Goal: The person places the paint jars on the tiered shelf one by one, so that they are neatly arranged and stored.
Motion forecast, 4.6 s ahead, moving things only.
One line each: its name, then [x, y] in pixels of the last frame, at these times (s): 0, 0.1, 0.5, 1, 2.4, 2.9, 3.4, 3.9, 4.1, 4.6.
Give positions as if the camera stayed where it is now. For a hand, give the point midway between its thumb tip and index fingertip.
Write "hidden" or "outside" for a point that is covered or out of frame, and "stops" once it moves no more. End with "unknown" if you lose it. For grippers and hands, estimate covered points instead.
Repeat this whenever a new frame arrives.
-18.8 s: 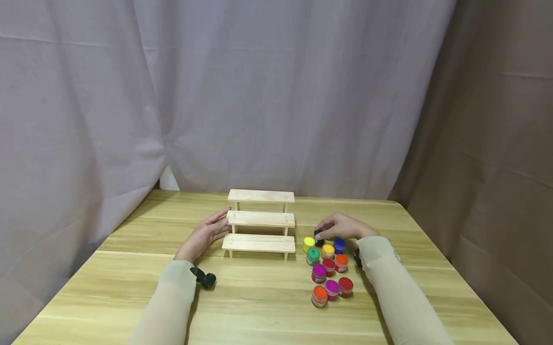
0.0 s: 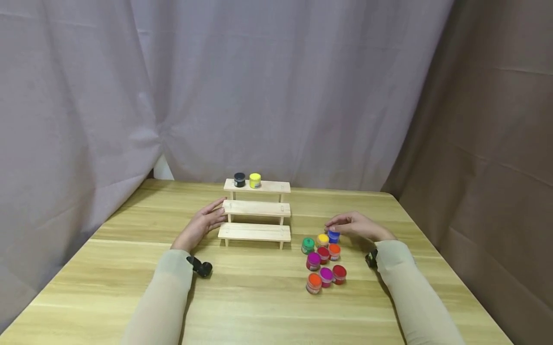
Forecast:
blue paint jar: [334, 237] [334, 237] [334, 236] [333, 235] [332, 234] [332, 234] [331, 234] [326, 223] [319, 218] [302, 214]
right hand: [337, 227] [337, 228] [340, 230] [341, 233] [340, 231] [340, 231] [339, 230] [334, 219] [328, 215] [312, 212]

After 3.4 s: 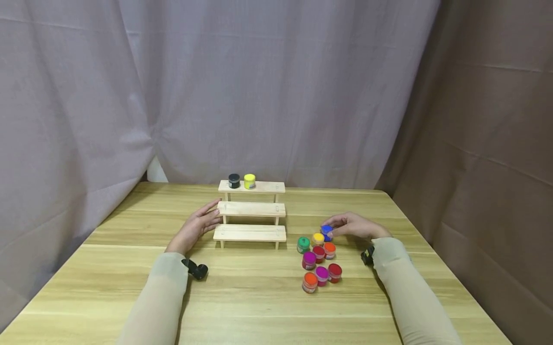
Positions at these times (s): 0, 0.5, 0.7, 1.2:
blue paint jar: [327, 233] [321, 223] [314, 218] [297, 214]
right hand: [334, 229] [329, 218] [323, 214] [307, 211]

